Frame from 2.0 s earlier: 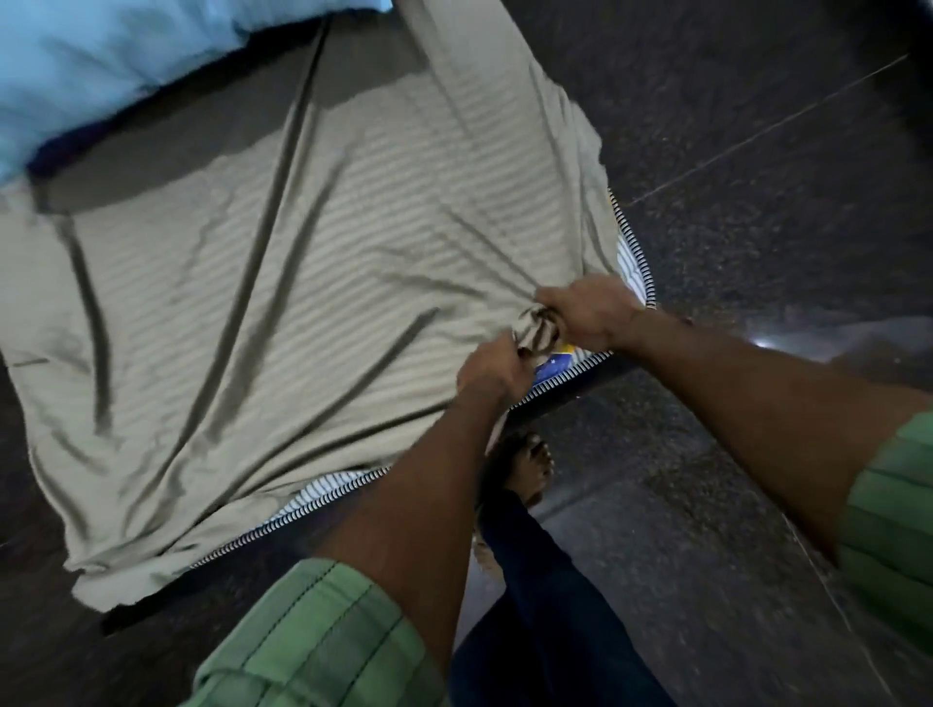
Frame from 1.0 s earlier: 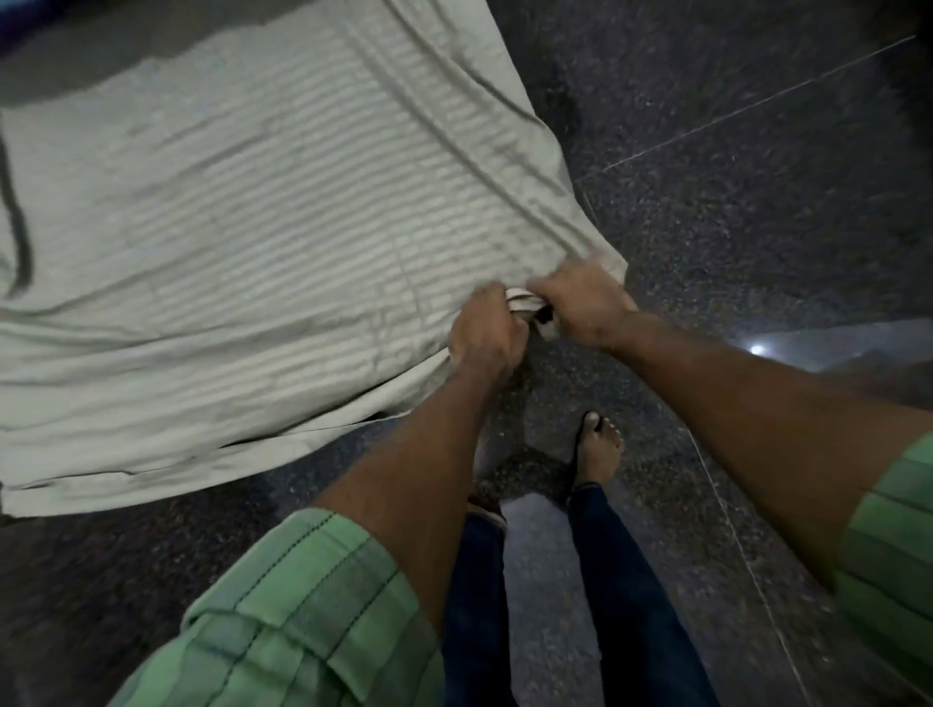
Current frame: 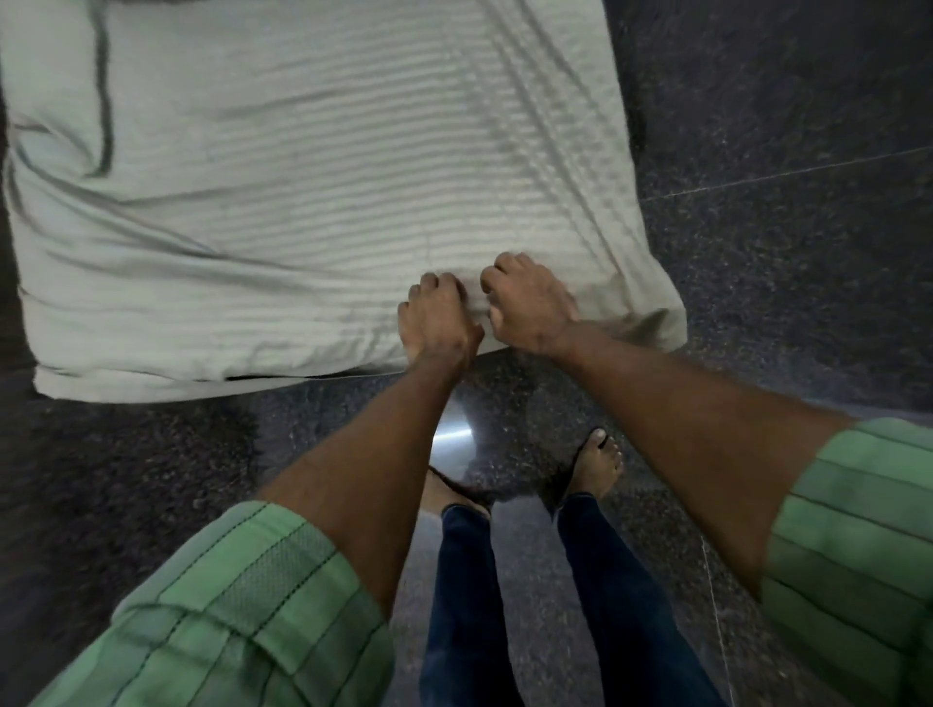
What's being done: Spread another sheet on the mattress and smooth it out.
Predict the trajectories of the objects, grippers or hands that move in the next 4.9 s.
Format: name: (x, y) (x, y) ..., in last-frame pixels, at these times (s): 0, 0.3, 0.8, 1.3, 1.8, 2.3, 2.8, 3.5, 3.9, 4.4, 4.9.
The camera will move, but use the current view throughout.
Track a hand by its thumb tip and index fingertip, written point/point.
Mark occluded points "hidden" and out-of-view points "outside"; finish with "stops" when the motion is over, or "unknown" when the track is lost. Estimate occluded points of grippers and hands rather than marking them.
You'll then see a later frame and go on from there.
beige striped bedsheet: (335, 182) (315, 197) (240, 197) (148, 195) (75, 194) (63, 200) (40, 214) outside stops
left hand: (470, 319)/(457, 290) (332, 355)/(326, 318) (155, 383)/(152, 350) (33, 326)/(51, 325) outside/(16, 350) (1, 348)/(3, 348) outside outside outside outside outside
right hand: (494, 309)/(493, 289) (366, 336)/(367, 304) (180, 341)/(191, 328) (69, 337)/(78, 334) (19, 356)/(47, 363) (23, 347)/(30, 335) outside outside outside outside outside

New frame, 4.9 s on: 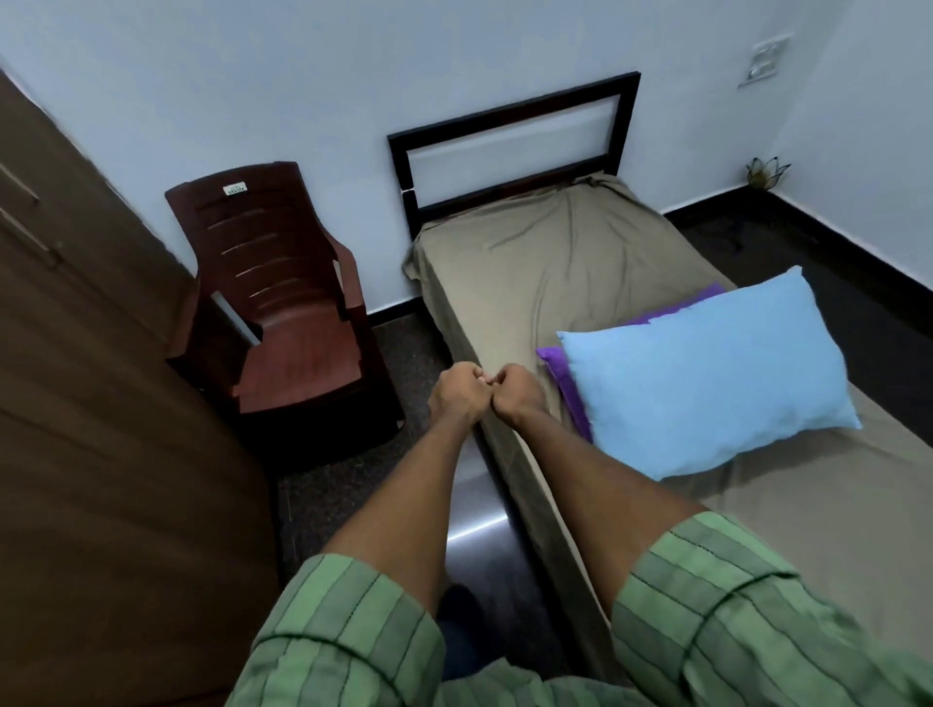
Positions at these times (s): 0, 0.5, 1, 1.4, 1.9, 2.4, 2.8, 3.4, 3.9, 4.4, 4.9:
beige striped bedsheet: (583, 284) (583, 284) (583, 284) (583, 284) (486, 231) (477, 235) (471, 236) (473, 247) (477, 239) (478, 244) (477, 267)
left hand: (486, 381)/(489, 383) (430, 256)/(435, 262) (413, 210)/(417, 217) (411, 214)/(414, 221) (422, 245)/(418, 251) (394, 255)/(393, 259) (414, 258)/(409, 257) (414, 253)/(409, 248) (420, 256)/(417, 259) (415, 257)/(424, 263) (411, 256)/(422, 261)
right hand: (487, 386)/(492, 389) (436, 260)/(437, 266) (418, 204)/(420, 211) (413, 204)/(419, 217) (422, 241)/(430, 247) (416, 250)/(422, 242) (427, 231)/(436, 224) (447, 222)/(452, 217) (424, 241)/(439, 233) (426, 240)/(442, 232) (424, 283)/(422, 283)

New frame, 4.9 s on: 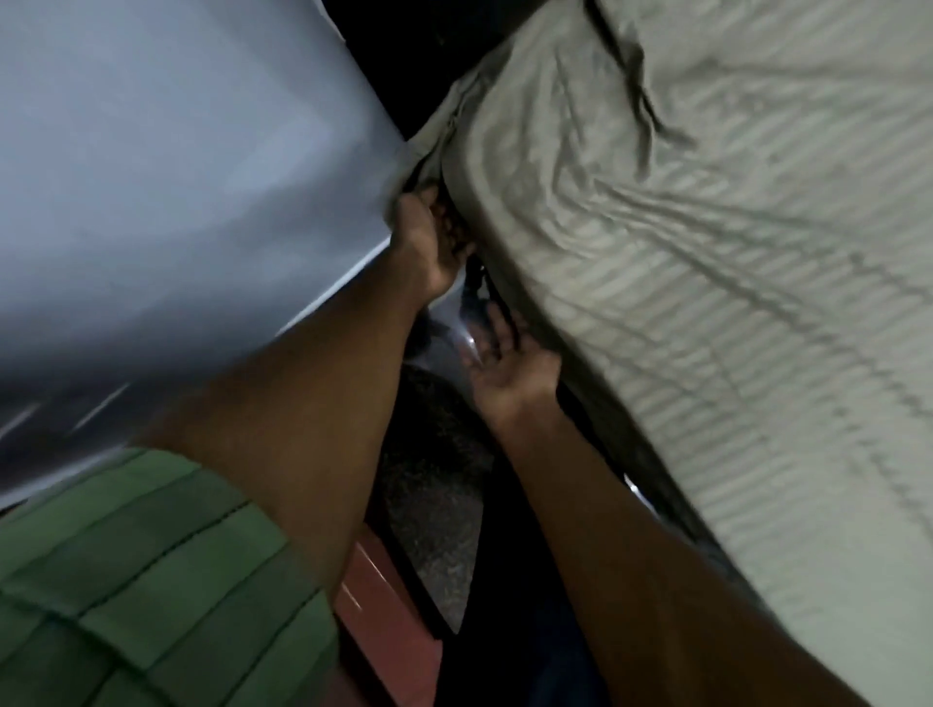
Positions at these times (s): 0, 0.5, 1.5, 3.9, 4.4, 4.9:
beige striped bedsheet: (729, 248) (671, 285) (664, 280) (694, 223) (694, 310) (696, 309)
left hand: (424, 190)/(463, 189) (436, 192)/(461, 194) (442, 237)/(467, 242) (445, 191)/(471, 185) (432, 204)/(460, 184) (479, 188)/(471, 177)
right hand: (519, 330)/(500, 308) (534, 307)/(512, 275) (544, 350)/(504, 312) (464, 196)/(468, 117) (479, 212)/(478, 164) (480, 187)/(489, 162)

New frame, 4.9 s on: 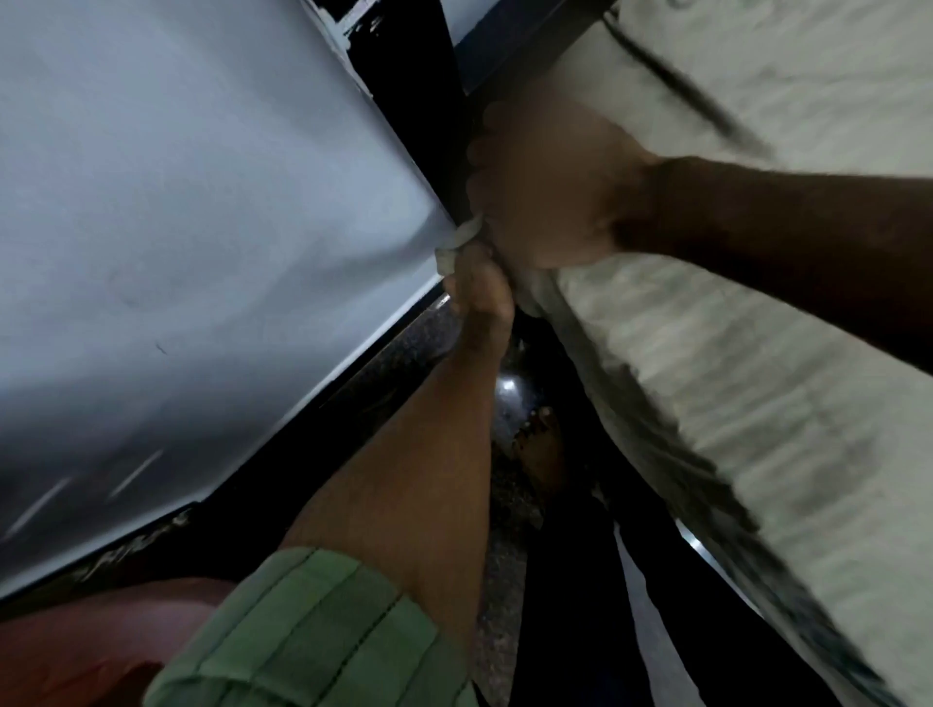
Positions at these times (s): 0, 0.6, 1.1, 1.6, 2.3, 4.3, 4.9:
beige striped bedsheet: (758, 335) (760, 351) (772, 264) (760, 305) (750, 306) (836, 206) (836, 223)
left hand: (506, 230)/(497, 221) (453, 263)/(487, 244) (487, 251)/(501, 251) (505, 274)/(494, 246) (502, 270)/(474, 247) (502, 233)/(504, 227) (487, 273)/(517, 268)
right hand: (508, 225)/(516, 202) (496, 227)/(502, 202) (513, 234)/(557, 176) (520, 211)/(555, 212) (517, 216)/(552, 225) (557, 239)/(561, 243) (560, 352)/(564, 289)

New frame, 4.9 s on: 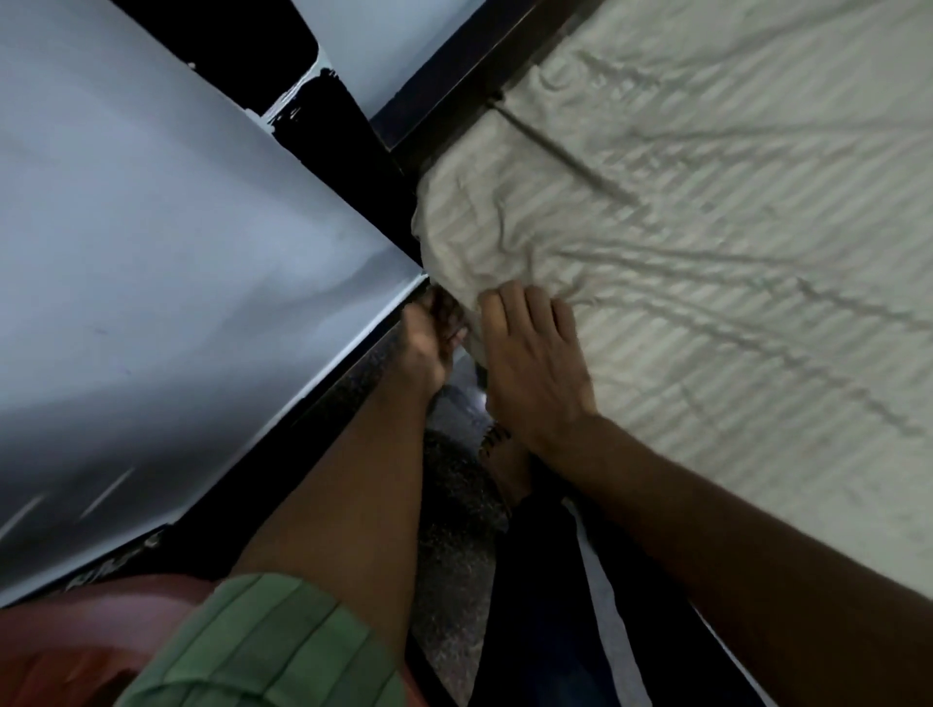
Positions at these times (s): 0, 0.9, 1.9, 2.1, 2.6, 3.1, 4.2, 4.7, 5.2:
beige striped bedsheet: (714, 248) (706, 315) outside outside outside outside outside outside outside
left hand: (436, 295)/(463, 290) (439, 300)/(458, 300) outside unknown
right hand: (492, 364)/(495, 308) (476, 396)/(485, 377) outside unknown

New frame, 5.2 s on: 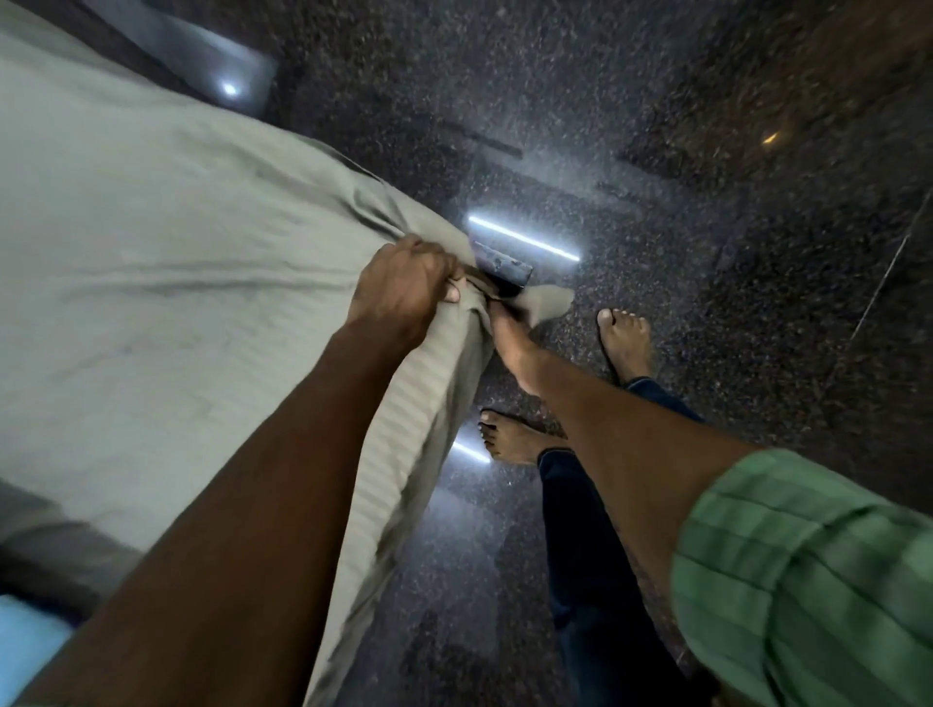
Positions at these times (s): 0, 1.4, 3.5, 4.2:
beige striped bedsheet: (204, 306) (237, 337) (314, 406) (316, 406)
left hand: (450, 279)/(455, 273) (486, 332)/(494, 307) (439, 426)/(461, 383) (450, 434)/(472, 388)
right hand: (484, 303)/(485, 309) (497, 327)/(482, 319) (494, 290)/(473, 309) (496, 326)/(485, 329)

